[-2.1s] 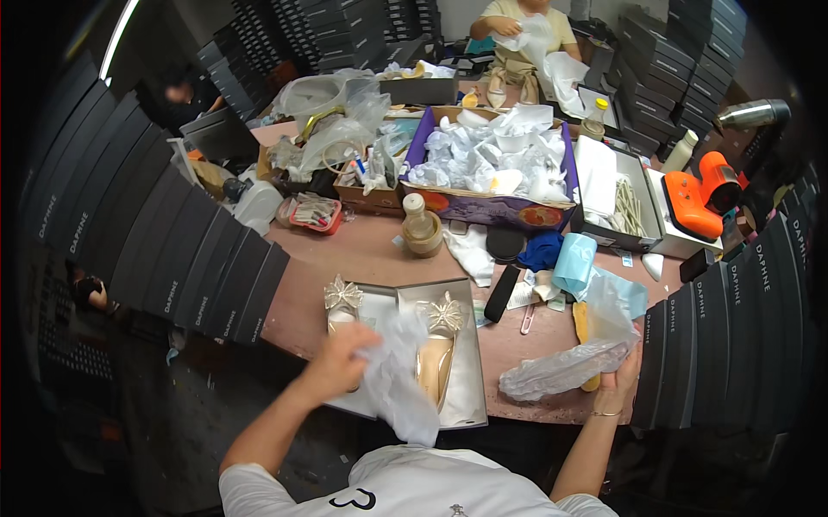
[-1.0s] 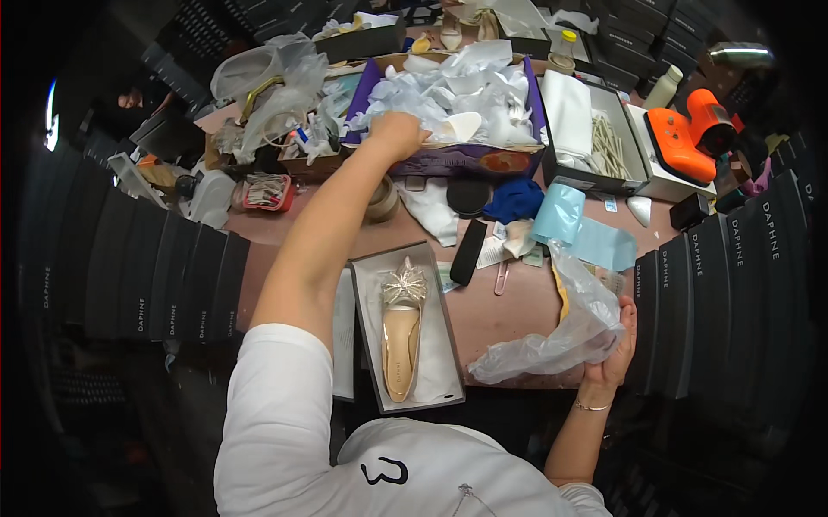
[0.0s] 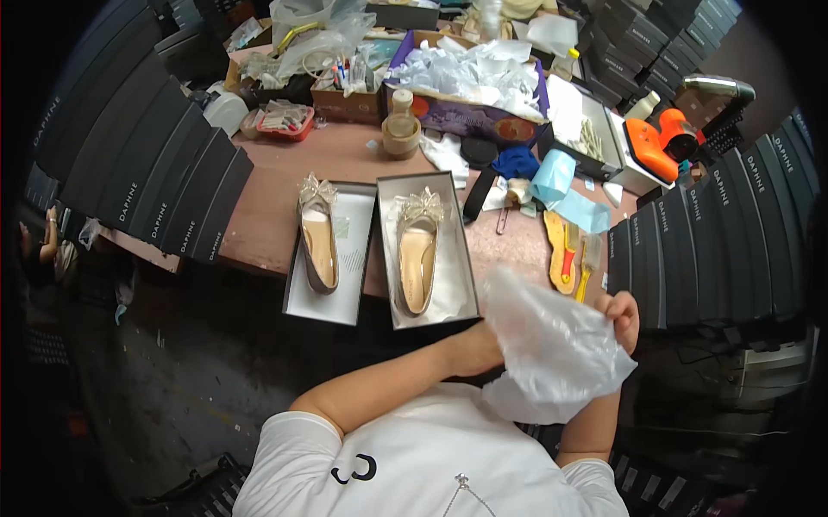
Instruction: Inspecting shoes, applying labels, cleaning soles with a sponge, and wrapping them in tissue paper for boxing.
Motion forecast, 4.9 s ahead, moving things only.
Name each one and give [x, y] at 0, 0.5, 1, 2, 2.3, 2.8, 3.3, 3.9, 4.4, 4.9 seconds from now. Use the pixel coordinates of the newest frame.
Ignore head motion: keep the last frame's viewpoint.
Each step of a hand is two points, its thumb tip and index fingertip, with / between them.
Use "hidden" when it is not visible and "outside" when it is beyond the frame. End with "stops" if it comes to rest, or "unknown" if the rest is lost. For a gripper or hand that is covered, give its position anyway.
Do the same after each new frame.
translucent white stuffing tissue: [554, 349] [518, 318] [468, 301] [458, 283] [452, 278] [481, 291] [455, 296] [414, 223] hidden hidden
left hand: [531, 353]/[545, 336] [499, 273]/[518, 258] [467, 276]/[477, 269] [445, 282]/[451, 267] [430, 277]/[456, 251] [460, 296]/[464, 283] [444, 302]/[449, 290] [432, 311]/[422, 308] [435, 315]/[426, 312] [453, 338]/[445, 331]
right hand: [614, 323]/[594, 316] [558, 331]/[558, 244] [515, 289]/[500, 259] [480, 319]/[476, 256] [475, 296]/[470, 270] [486, 274]/[473, 266] [447, 315]/[457, 271] [417, 230]/[418, 217] [419, 243]/[423, 198] [424, 224]/[428, 183]

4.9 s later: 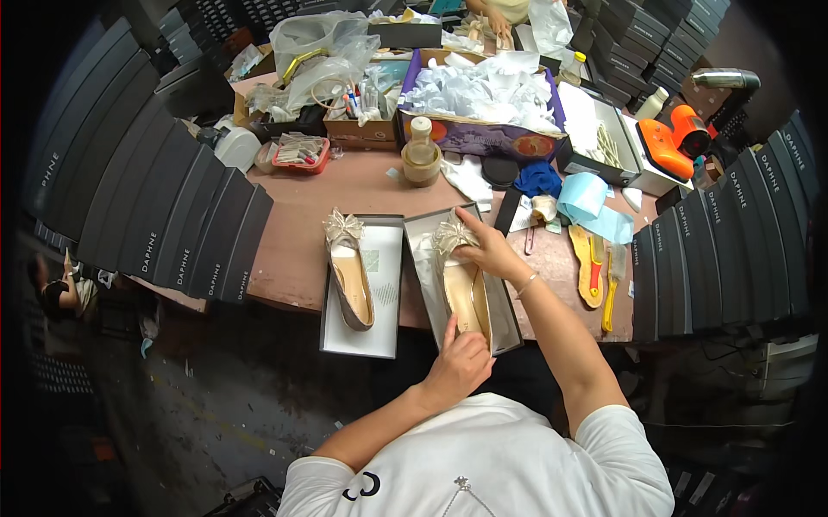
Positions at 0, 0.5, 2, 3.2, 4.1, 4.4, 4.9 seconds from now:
gold pointed shoe with bow: [348, 273] [348, 274] [404, 303] [445, 322] [404, 304] [397, 312] [404, 328]
gold pointed shoe with bow: [463, 280] [449, 283] [465, 253] [441, 264] stops
stained cleaning sponge: [543, 208] [543, 208] [543, 208] [533, 215] [427, 134] [436, 134] [507, 183]
small clear bottle with white cap: [420, 145] [420, 145] [420, 145] [420, 145] [420, 152] [420, 153] [474, 152]
left hand: [492, 364]/[484, 358] [350, 280]/[332, 263] [411, 290]/[436, 304] [430, 285]/[463, 280] [374, 269]/[418, 256] [369, 274]/[416, 262] [374, 291]/[415, 276]
right hand: [455, 252]/[456, 210] [433, 333]/[448, 286] [475, 284]/[481, 239] [533, 223]/[545, 207] [434, 141]/[422, 114] [439, 142]/[430, 113] [518, 167]/[519, 166]

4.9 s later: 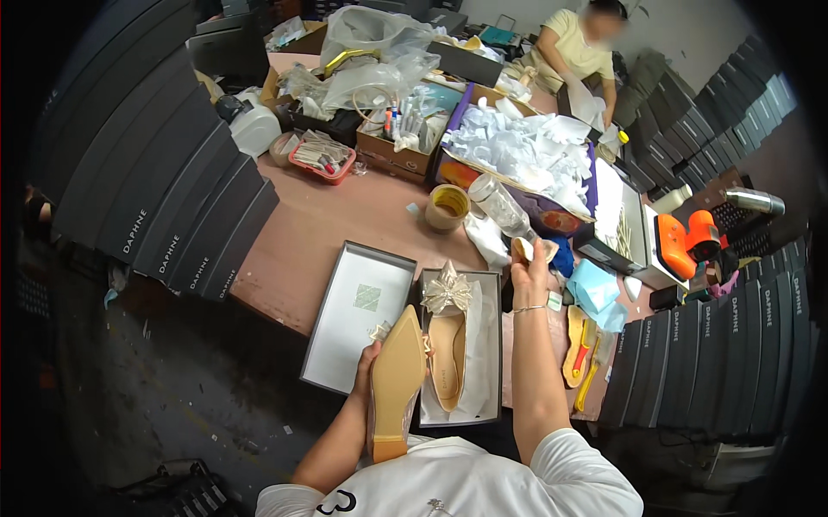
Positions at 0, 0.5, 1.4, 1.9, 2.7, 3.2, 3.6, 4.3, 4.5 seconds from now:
gold pointed shoe with bow: [396, 381] [390, 385] [412, 420] [403, 418] [395, 399] [399, 394] [404, 414] [400, 412] [398, 412]
stained cleaning sponge: [524, 251] [474, 225] [461, 363] [451, 387] [416, 447] [399, 448] [459, 381] [453, 354] [428, 379]
small clear bottle with white cap: [501, 209] [459, 198] stops
left hand: [374, 340]/[416, 329] [370, 340]/[407, 326] [405, 373]/[441, 373] [396, 367]/[436, 364] [380, 368]/[414, 359] [388, 367]/[420, 359] [397, 367]/[439, 366] [389, 367]/[428, 366] [389, 367]/[426, 364]
right hand: [540, 239]/[539, 236] [470, 227]/[472, 211] [432, 380]/[433, 374] [430, 398]/[433, 394] [413, 403]/[415, 397] [398, 392]/[404, 386] [427, 417]/[429, 406] [403, 376]/[409, 368] [401, 401]/[406, 392]

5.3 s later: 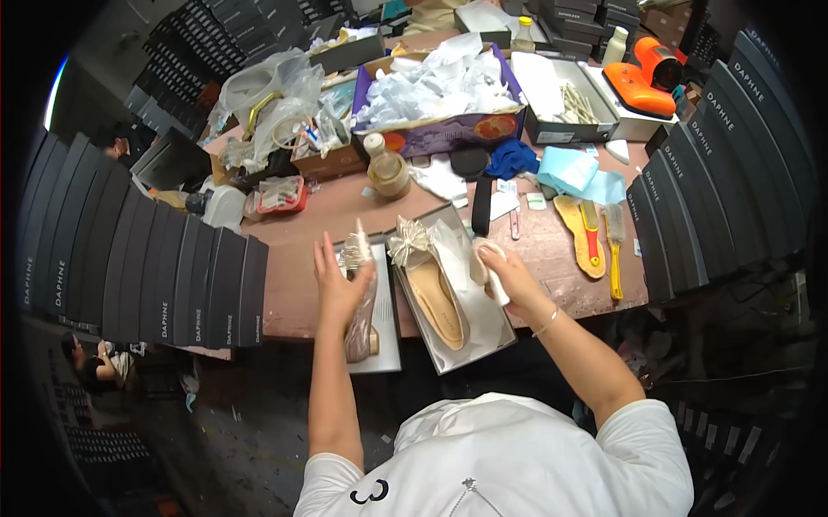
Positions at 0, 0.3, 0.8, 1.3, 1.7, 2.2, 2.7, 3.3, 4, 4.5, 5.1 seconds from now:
gold pointed shoe with bow: [428, 284] [428, 272] [457, 361] [413, 367] [418, 377] [414, 372] [442, 364] [419, 353] [407, 387] [379, 367] [436, 365]
stained cleaning sponge: [488, 268] [502, 272] [445, 249] [438, 360] [417, 324] [408, 322] [430, 319] [400, 392] [403, 315] [419, 371] [416, 276]
left hand: [364, 257]/[331, 239] [460, 278]/[441, 286] [418, 355]/[446, 349] [409, 310]/[439, 296] [396, 320]/[430, 306] [385, 315]/[435, 307] [408, 311]/[448, 305] [376, 318]/[433, 312] [384, 314]/[427, 304] [372, 295]/[402, 281] [397, 305]/[447, 295]
right hand: [479, 250]/[477, 255] [502, 247]/[507, 262] [438, 242]/[432, 245] [444, 330]/[443, 326] [420, 337]/[417, 327] [420, 351]/[422, 342] [452, 355]/[458, 348] [403, 345]/[412, 335] [415, 329]/[411, 316] [427, 379]/[424, 369] [429, 325]/[430, 314]

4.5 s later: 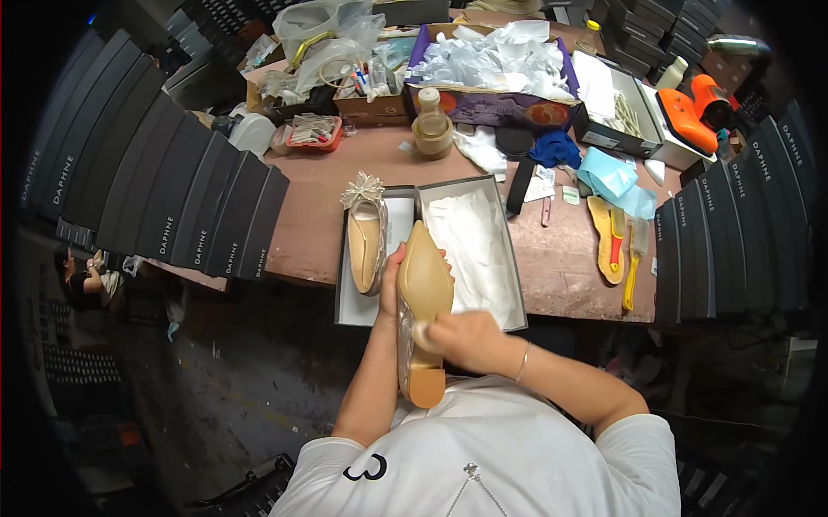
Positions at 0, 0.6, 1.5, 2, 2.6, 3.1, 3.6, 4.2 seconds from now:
gold pointed shoe with bow: [366, 238] [366, 238] [366, 238] [370, 239] [434, 258] [412, 276] [378, 260] [540, 241]
gold pointed shoe with bow: [424, 310] [452, 330] [431, 253] [478, 239] [487, 251] [478, 270] [452, 244] [456, 244]
stained cleaning sponge: [424, 335] [446, 237] [557, 211] stops
left hand: [400, 245]/[431, 238] [424, 260]/[475, 262] [380, 182]/[422, 169] [368, 261]/[369, 254] [414, 297]/[448, 290] [417, 309]/[450, 304] [389, 290]/[412, 273] [492, 311]/[490, 286]
right hand: [436, 343]/[437, 332] [451, 289]/[455, 277] [473, 292]/[439, 289] [525, 272]/[481, 264] [530, 285]/[486, 276] [515, 309]/[478, 293] [456, 292]/[464, 259] [548, 274]/[561, 245]

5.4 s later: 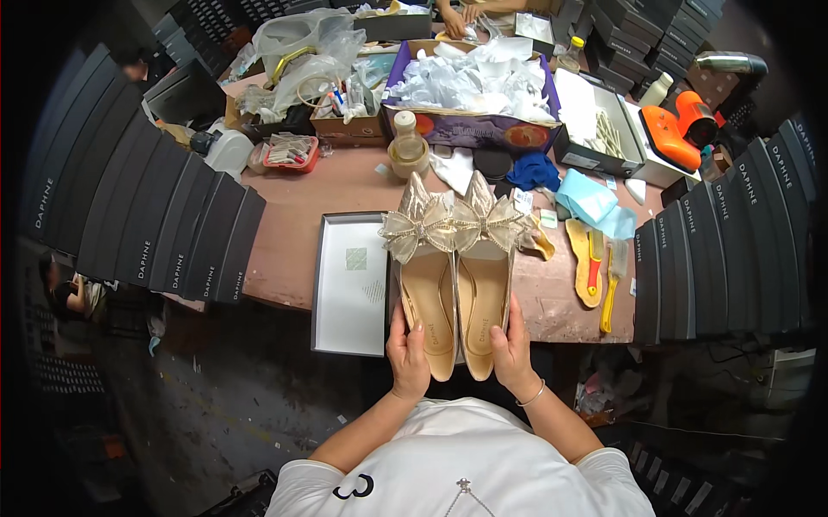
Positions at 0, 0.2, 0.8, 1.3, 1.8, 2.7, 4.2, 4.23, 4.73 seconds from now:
gold pointed shoe with bow: [484, 275] [481, 275] [487, 282] [509, 343] [527, 333] [554, 270] stops
gold pointed shoe with bow: [426, 275] [424, 275] [427, 284] [422, 349] [392, 337] [314, 270] stops
white shoe wrapping tissue: [452, 257] [452, 257] [452, 257] [452, 257] [452, 257] [422, 268] [356, 298] [354, 302] [336, 366]
left hand: [416, 323]/[407, 294] [415, 323]/[407, 295] [417, 332]/[403, 298] [383, 374]/[382, 342] [359, 361]/[357, 332] [373, 225]/[382, 210] [327, 326]/[323, 312] [320, 325]/[319, 312] [306, 371]/[299, 350]
right hand: [492, 328]/[510, 287] [489, 328]/[506, 288] [490, 333]/[510, 292] [524, 373]/[515, 343] [545, 354]/[544, 325] [421, 316]/[426, 307] [367, 356]/[365, 331] [365, 351]/[365, 333] [332, 354]/[342, 360]

